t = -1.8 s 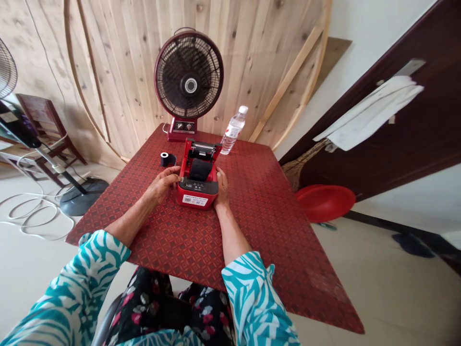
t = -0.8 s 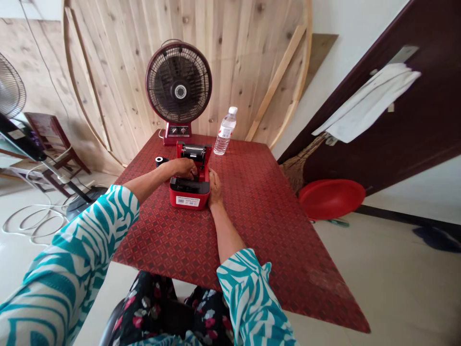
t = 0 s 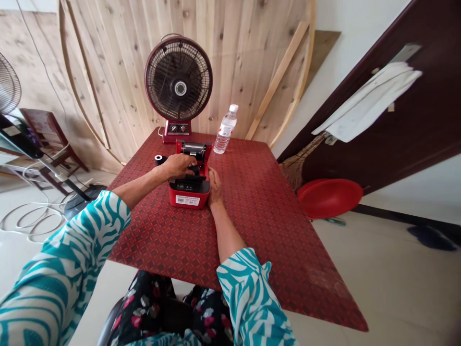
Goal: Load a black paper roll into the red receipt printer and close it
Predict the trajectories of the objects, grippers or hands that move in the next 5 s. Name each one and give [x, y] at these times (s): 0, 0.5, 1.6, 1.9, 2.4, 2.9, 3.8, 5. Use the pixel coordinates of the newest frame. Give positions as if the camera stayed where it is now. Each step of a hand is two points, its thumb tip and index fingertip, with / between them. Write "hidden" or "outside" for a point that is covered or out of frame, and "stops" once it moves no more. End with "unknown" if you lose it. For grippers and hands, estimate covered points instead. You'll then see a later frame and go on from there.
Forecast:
black paper roll with white core: [192, 168] hidden [159, 174] stops
black paper roll with white core: [158, 161] [158, 161] [158, 161] [158, 163] [139, 152] [181, 160] [190, 173] [187, 174]
right hand: [211, 171]/[205, 167] [211, 171]/[206, 168] [211, 172]/[207, 169] [212, 173]/[206, 170] [211, 172]/[207, 170] [210, 170]/[204, 167] [209, 170]/[204, 167] [216, 149]/[203, 150]

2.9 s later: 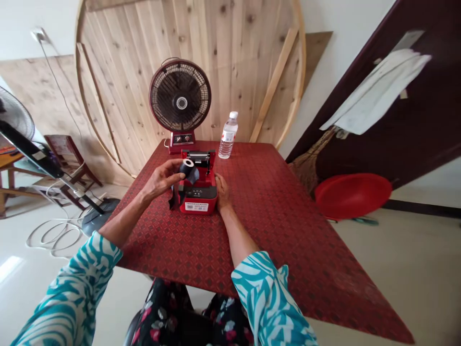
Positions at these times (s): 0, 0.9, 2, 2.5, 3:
black paper roll with white core: [187, 168] [197, 180] stops
left hand: [183, 176]/[185, 164] [193, 182]/[199, 183] [189, 190]/[193, 190] [188, 193]/[188, 183] [194, 207]/[190, 183]
right hand: [216, 176]/[210, 173] [215, 176]/[210, 173] [220, 155]/[207, 157] [221, 176]/[211, 177] [220, 178]/[211, 178]

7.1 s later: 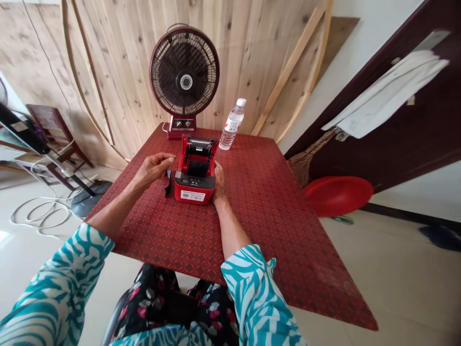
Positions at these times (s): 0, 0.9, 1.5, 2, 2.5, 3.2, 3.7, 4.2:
black paper roll with white core: [169, 176] [169, 176] [169, 176] [169, 176] [169, 176] [169, 176] [154, 165] [200, 163]
black paper roll with white core: [197, 168] [196, 167] [200, 162] [151, 146] [161, 155] stops
left hand: [176, 162]/[178, 160] [182, 169]/[191, 173] [195, 168]/[201, 161] [154, 143]/[149, 141] [164, 163]/[160, 153] [158, 173]/[155, 162] [161, 168]/[157, 162] [191, 169]/[195, 162]

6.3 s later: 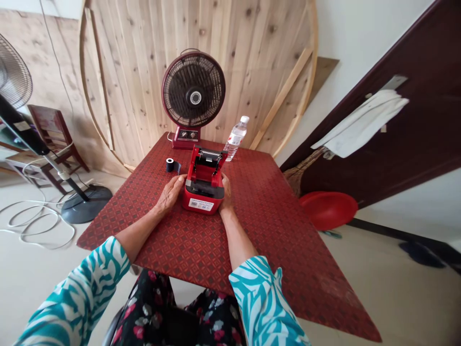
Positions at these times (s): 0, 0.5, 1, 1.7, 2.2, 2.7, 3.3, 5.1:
left hand: [183, 178]/[189, 177] [187, 171]/[187, 173] [180, 147]/[194, 153] [186, 177]/[195, 179] [185, 179]/[193, 180] [183, 182]/[190, 176] [184, 180]/[185, 181] unknown

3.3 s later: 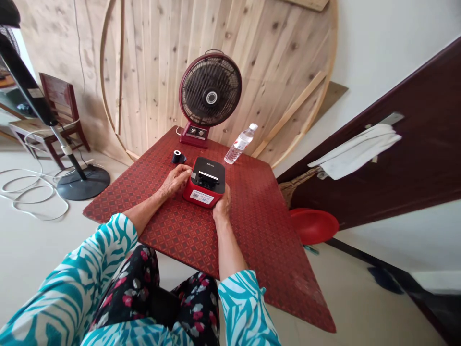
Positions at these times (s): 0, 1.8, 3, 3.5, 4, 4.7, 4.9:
black paper roll with white core: [210, 172] [210, 172] [208, 171] [210, 171] [215, 166] [177, 166] [179, 170]

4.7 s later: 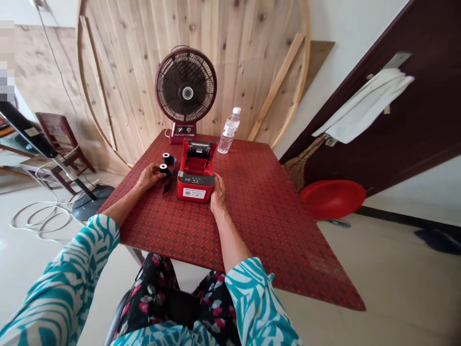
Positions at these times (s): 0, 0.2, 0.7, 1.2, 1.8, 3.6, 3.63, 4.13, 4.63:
black paper roll with white core: [166, 159] [166, 159] [167, 158] [157, 144] [194, 167] hidden hidden hidden hidden
left hand: [166, 176]/[161, 171] [162, 175]/[161, 170] [169, 164]/[166, 156] [160, 148]/[158, 143] [191, 169]/[199, 168] [193, 180]/[186, 165] [193, 180]/[185, 163] [195, 184]/[191, 172] [192, 190]/[183, 166]
right hand: [216, 178]/[212, 174] [216, 178]/[211, 173] [216, 177]/[211, 173] [215, 177]/[211, 173] [214, 176]/[209, 171] [215, 156]/[210, 161] [215, 156]/[210, 161] [213, 159]/[211, 156] [215, 171]/[211, 168]

